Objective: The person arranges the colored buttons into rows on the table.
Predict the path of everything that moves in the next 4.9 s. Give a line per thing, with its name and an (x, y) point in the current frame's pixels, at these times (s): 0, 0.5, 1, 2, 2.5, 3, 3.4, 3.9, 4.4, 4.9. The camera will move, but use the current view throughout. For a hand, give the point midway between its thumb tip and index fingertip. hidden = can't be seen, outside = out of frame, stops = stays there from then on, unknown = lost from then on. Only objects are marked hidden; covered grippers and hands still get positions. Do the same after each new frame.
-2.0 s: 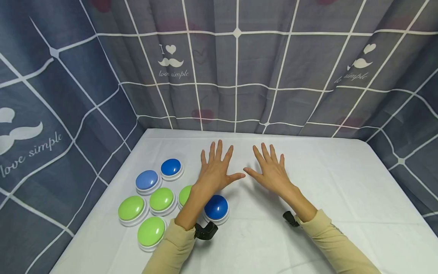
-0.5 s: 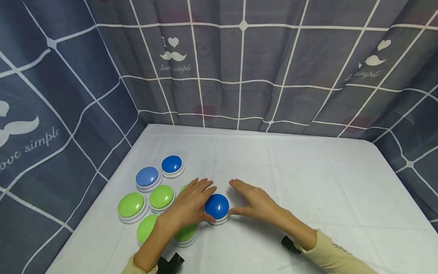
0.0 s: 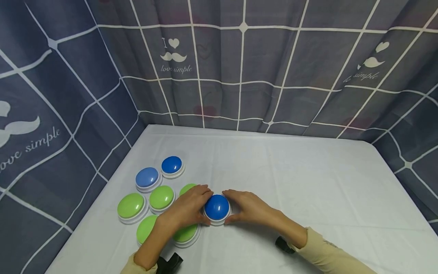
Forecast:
dark blue button with white base: (217, 208) (217, 208) (219, 190) (206, 155) (203, 155) stops
left hand: (210, 211) (210, 213) (213, 193) (199, 157) (197, 158) (195, 158) (193, 158) (187, 177) (178, 204) (178, 201)
right hand: (222, 210) (221, 211) (222, 192) (208, 156) (205, 156) (203, 157) (204, 157) (211, 174) (211, 201) (195, 201)

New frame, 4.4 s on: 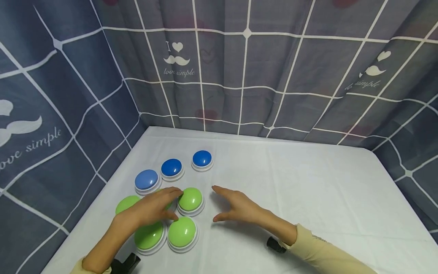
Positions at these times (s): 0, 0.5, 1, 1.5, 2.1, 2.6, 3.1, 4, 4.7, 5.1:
green button with white base: (190, 200) (190, 200) (190, 201) (199, 190) (224, 166) (227, 160) stops
left hand: (178, 207) (178, 204) (181, 205) (190, 192) (216, 168) (219, 162) (219, 162) (210, 167) (180, 237) (175, 239)
right hand: (212, 205) (195, 205) (192, 204) (202, 191) (227, 167) (229, 160) (229, 159) (220, 167) (190, 234) (186, 235)

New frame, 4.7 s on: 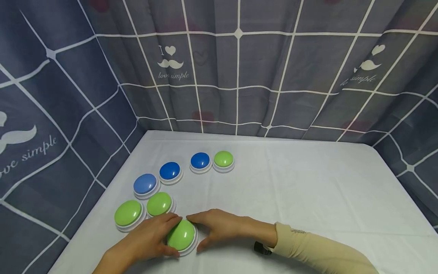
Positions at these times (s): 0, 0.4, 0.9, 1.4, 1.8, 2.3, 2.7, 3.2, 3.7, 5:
green button with white base: (181, 236) (181, 236) (185, 226) (204, 208) (225, 194) (245, 176) (249, 168) (248, 161) stops
left hand: (178, 240) (172, 241) (176, 228) (197, 211) (218, 196) (236, 177) (241, 169) (241, 164) (241, 164) (196, 163)
right hand: (187, 236) (183, 237) (189, 224) (209, 208) (231, 194) (250, 178) (253, 169) (252, 162) (251, 161) (211, 170)

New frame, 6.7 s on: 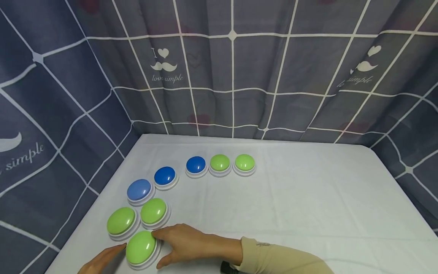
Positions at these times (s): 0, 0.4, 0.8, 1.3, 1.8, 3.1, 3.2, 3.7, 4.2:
green button with white base: (142, 248) (139, 250) (140, 248) (149, 227) (181, 202) (254, 174) (257, 173) (267, 170) (271, 170)
left hand: (124, 267) (135, 257) (138, 254) (147, 231) (178, 206) (249, 176) (252, 176) (262, 173) (264, 174)

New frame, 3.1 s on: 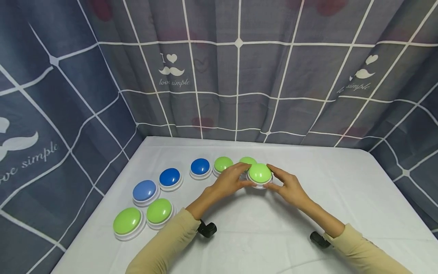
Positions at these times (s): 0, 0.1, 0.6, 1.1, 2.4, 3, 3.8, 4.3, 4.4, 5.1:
green button with white base: (259, 174) (262, 174) (271, 171) (274, 171) (272, 171) stops
left hand: (253, 177) (256, 177) (265, 174) (267, 175) (264, 172) (251, 174) (195, 169) (168, 177) (164, 178) (160, 186)
right hand: (265, 177) (268, 176) (277, 174) (279, 174) (277, 174) (268, 168) (220, 173) (193, 181) (188, 182) (175, 185)

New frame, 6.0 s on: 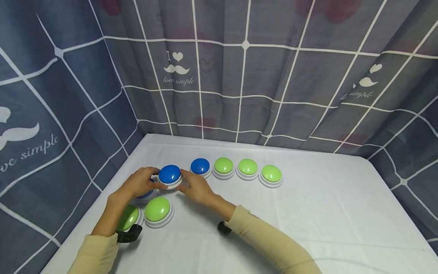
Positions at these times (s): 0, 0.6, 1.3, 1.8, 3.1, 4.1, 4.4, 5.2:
dark blue button with white base: (170, 175) (185, 185) (198, 190) (196, 189) stops
green button with white base: (158, 210) (158, 210) (158, 210) (158, 210) (158, 210) (158, 211) (159, 211) (182, 201)
left hand: (161, 181) (176, 191) (190, 197) (187, 195) (162, 207) (149, 215) (151, 215) (174, 204)
right hand: (176, 179) (190, 186) (203, 194) (200, 193) (173, 200) (160, 215) (160, 214) (184, 202)

